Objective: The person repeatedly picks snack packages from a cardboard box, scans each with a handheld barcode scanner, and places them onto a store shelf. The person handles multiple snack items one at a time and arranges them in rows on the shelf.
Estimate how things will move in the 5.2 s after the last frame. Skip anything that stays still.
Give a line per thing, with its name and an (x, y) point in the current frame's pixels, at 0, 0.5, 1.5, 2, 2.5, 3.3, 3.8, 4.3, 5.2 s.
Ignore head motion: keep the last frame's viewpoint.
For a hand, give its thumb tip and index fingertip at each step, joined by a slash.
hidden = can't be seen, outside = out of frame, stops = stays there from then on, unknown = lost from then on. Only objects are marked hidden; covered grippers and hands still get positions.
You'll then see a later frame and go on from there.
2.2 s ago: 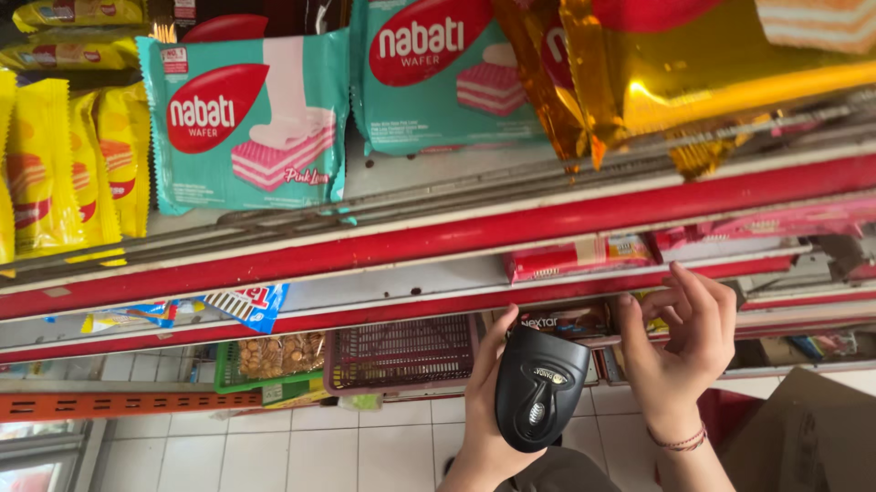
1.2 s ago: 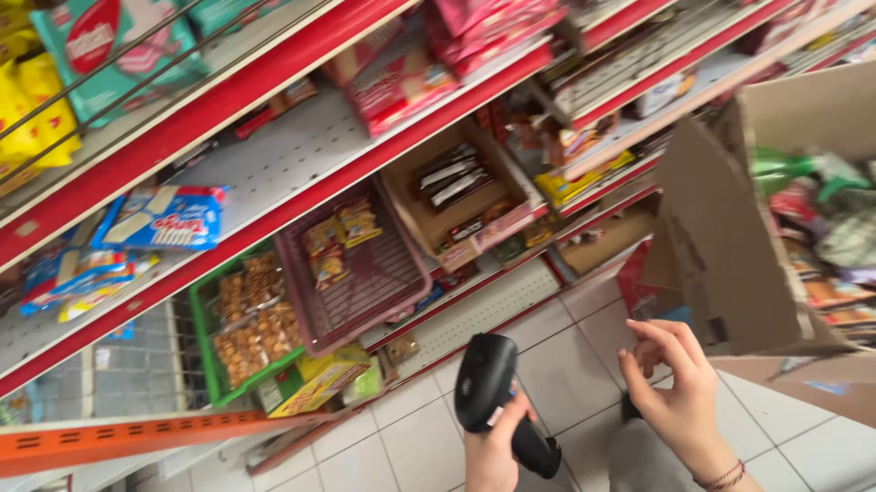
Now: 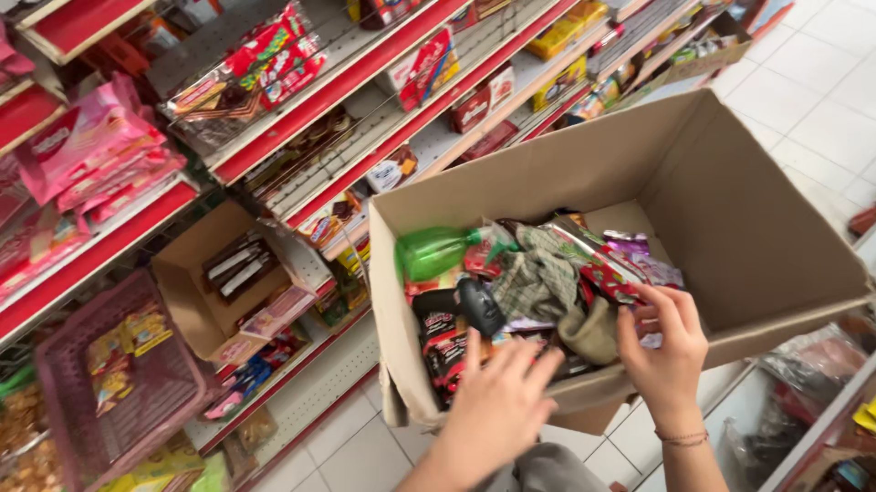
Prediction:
black handheld barcode scanner: (469, 305) (469, 305) (469, 305) (469, 305) (469, 305) (469, 305) (469, 305) (469, 305) (387, 323)
large open cardboard box: (609, 260) (611, 260) (566, 242) (560, 242) (551, 260) (528, 272) (507, 293) (498, 291) (506, 324)
left hand: (550, 408)/(553, 356) (575, 397)/(576, 384) (523, 374)/(481, 382) (521, 389)/(479, 396) (485, 409)/(438, 424) (469, 435)/(435, 434) (404, 456)/(373, 448) (375, 439)/(349, 430) (386, 314)/(384, 291)
right hand: (626, 309)/(635, 286) (617, 320)/(625, 294) (633, 338)/(628, 323) (628, 346)/(615, 332) (598, 371)/(589, 355) (596, 397)/(595, 377) (536, 452)/(542, 430) (510, 438)/(518, 416) (386, 399)/(395, 369)

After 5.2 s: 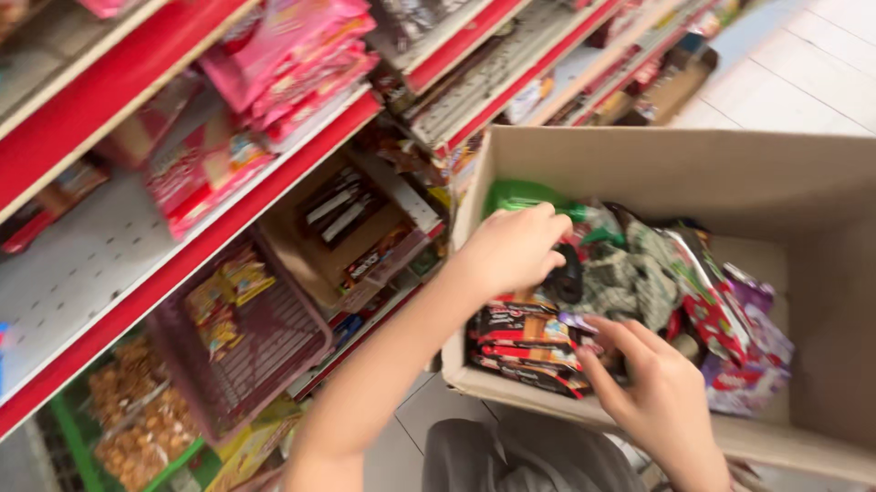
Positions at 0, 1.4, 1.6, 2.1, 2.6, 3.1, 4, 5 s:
black handheld barcode scanner: (561, 273) (580, 282) (595, 281) outside outside outside outside (23, 457)
dark Tango chocolate wafer pack: hidden (531, 305) (536, 292) (348, 432) outside outside (205, 428) (227, 320)
left hand: (558, 263)/(553, 239) (543, 299)/(542, 279) (558, 289)/(566, 266) outside/(348, 471) outside outside outside (155, 463)/(139, 365)
right hand: (586, 355)/(590, 324) (620, 324)/(624, 295) (643, 334)/(646, 308) (549, 326)/(507, 271) outside outside (171, 460)/(165, 414) (256, 330)/(227, 345)

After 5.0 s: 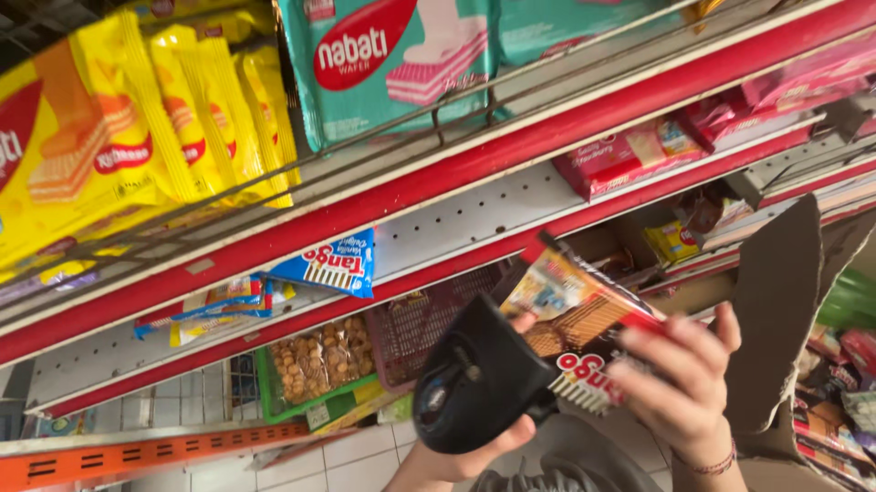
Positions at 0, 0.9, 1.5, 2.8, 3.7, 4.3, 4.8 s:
black handheld barcode scanner: (479, 380) (434, 407) (366, 401) (453, 358) (541, 467) outside outside
dark Tango chocolate wafer pack: (582, 325) (499, 283) (448, 290) (469, 249) (465, 182) stops
dark Tango chocolate wafer pack: hidden hidden hidden hidden hidden outside (744, 399)
left hand: (534, 433)/(510, 330) (484, 431)/(405, 340) (409, 419)/(322, 349) (470, 382)/(445, 339) outside/(560, 478) outside outside/(780, 476)
right hand: (625, 351)/(618, 356) (506, 315)/(500, 264) (491, 316)/(487, 273) (501, 261)/(516, 251) (628, 443)/(635, 427) outside outside

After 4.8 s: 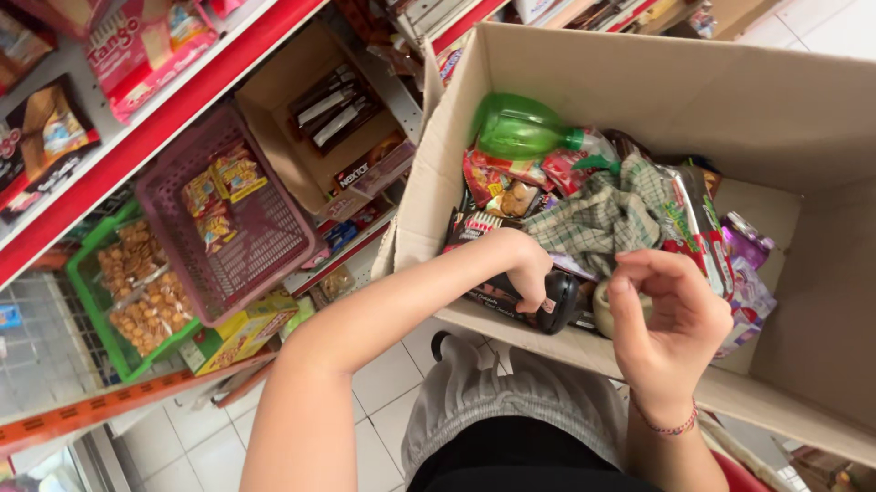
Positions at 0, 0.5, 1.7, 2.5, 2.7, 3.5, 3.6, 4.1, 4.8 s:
black handheld barcode scanner: (537, 298) (552, 238) outside outside outside outside outside outside outside
dark Tango chocolate wafer pack: (479, 235) (484, 200) (173, 455) (165, 416) (160, 424) (163, 360) (160, 357) (134, 429) (211, 405)
left hand: (515, 310)/(517, 291) (531, 265)/(525, 241) outside outside outside outside outside outside/(131, 477) outside/(128, 470)
right hand: (618, 273)/(629, 256) (625, 248)/(630, 239) (204, 467)/(166, 380) (136, 422)/(128, 413) (120, 427)/(114, 417) (113, 369)/(109, 354) (118, 370)/(116, 357) outside/(124, 490) outside/(39, 447)

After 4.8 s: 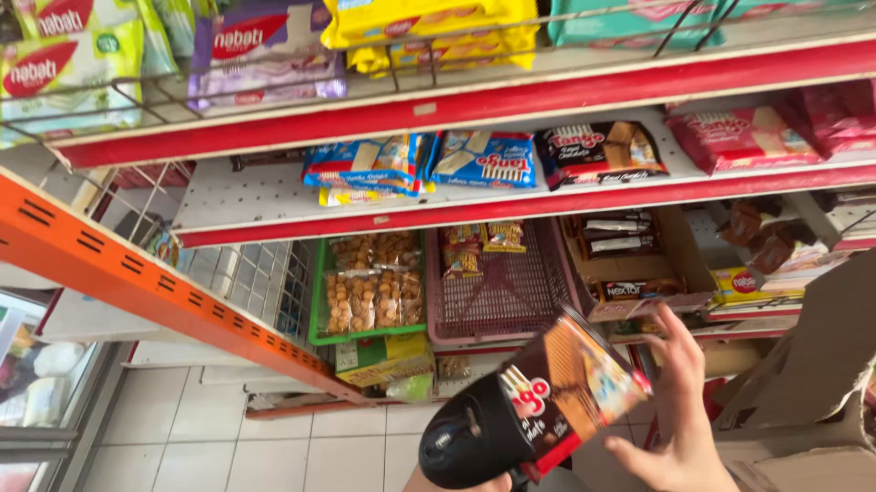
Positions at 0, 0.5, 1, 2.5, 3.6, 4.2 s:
black handheld barcode scanner: (472, 435) (557, 348) (591, 240) (625, 376) (823, 411) (826, 423)
dark Tango chocolate wafer pack: (568, 390) (613, 269) (605, 191) (589, 148) stops
dark Tango chocolate wafer pack: hidden hidden hidden outside (769, 435) outside
left hand: (519, 474)/(503, 392) (581, 384)/(552, 297) (606, 259)/(596, 202) (644, 408)/(640, 368) (860, 446)/(848, 426) (867, 459)/(852, 438)
right hand: (602, 434)/(658, 346) (643, 278)/(674, 236) (653, 197)/(667, 161) (743, 403)/(715, 361) (766, 424)/(759, 403) (854, 407)/(831, 360)

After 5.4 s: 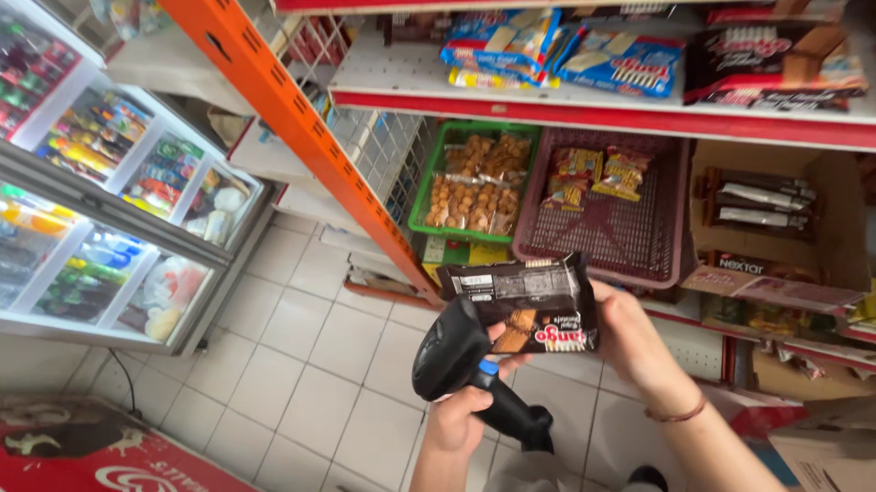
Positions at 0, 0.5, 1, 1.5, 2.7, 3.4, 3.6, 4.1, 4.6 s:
black handheld barcode scanner: (458, 358) (402, 362) (474, 361) (509, 392) (595, 206) (715, 151) (699, 154) (655, 194) (613, 315)
dark Tango chocolate wafer pack: (523, 306) (538, 284) (562, 274) (561, 295) (725, 119) outside (844, 2) outside outside
left hand: (482, 401)/(487, 327) (451, 369)/(433, 328) (477, 372)/(457, 343) (529, 415)/(519, 355) (653, 235)/(631, 178) (745, 186)/(724, 86) (726, 189)/(702, 91) (693, 221)/(670, 157) (643, 340)/(640, 300)
right hand: (582, 299)/(554, 284) (572, 304)/(573, 286) (609, 281)/(617, 258) (591, 316)/(614, 288) (729, 209)/(799, 141) (839, 110)/(869, 82) (839, 106)/(870, 81) (828, 132)/(872, 100) (735, 306)/(750, 283)

